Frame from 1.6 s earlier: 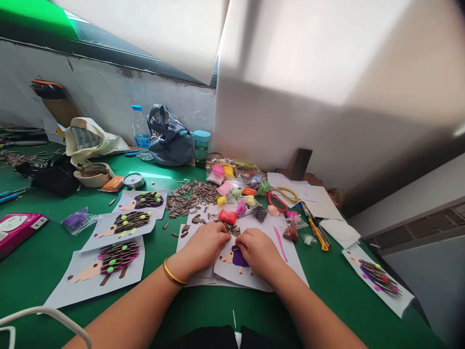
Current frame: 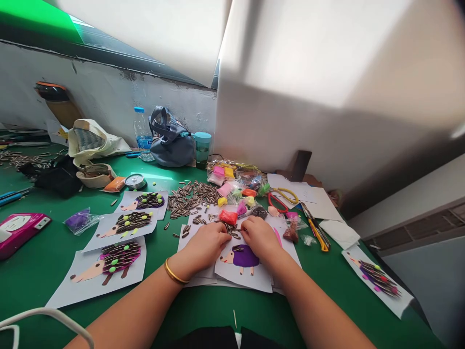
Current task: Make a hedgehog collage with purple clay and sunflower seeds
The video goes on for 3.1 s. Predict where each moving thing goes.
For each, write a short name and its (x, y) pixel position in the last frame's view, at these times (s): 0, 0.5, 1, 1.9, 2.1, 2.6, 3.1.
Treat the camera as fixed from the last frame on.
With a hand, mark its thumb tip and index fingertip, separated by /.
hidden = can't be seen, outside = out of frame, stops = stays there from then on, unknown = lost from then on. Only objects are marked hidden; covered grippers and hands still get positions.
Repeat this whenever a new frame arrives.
striped sunflower seed: hidden (247, 226) (242, 251) stops
right hand: (244, 230)/(242, 231) (250, 228)/(243, 223) (249, 250)/(244, 251) (243, 252)/(240, 254) (243, 252)/(239, 254) (253, 232)/(251, 233) (253, 231)/(252, 234)

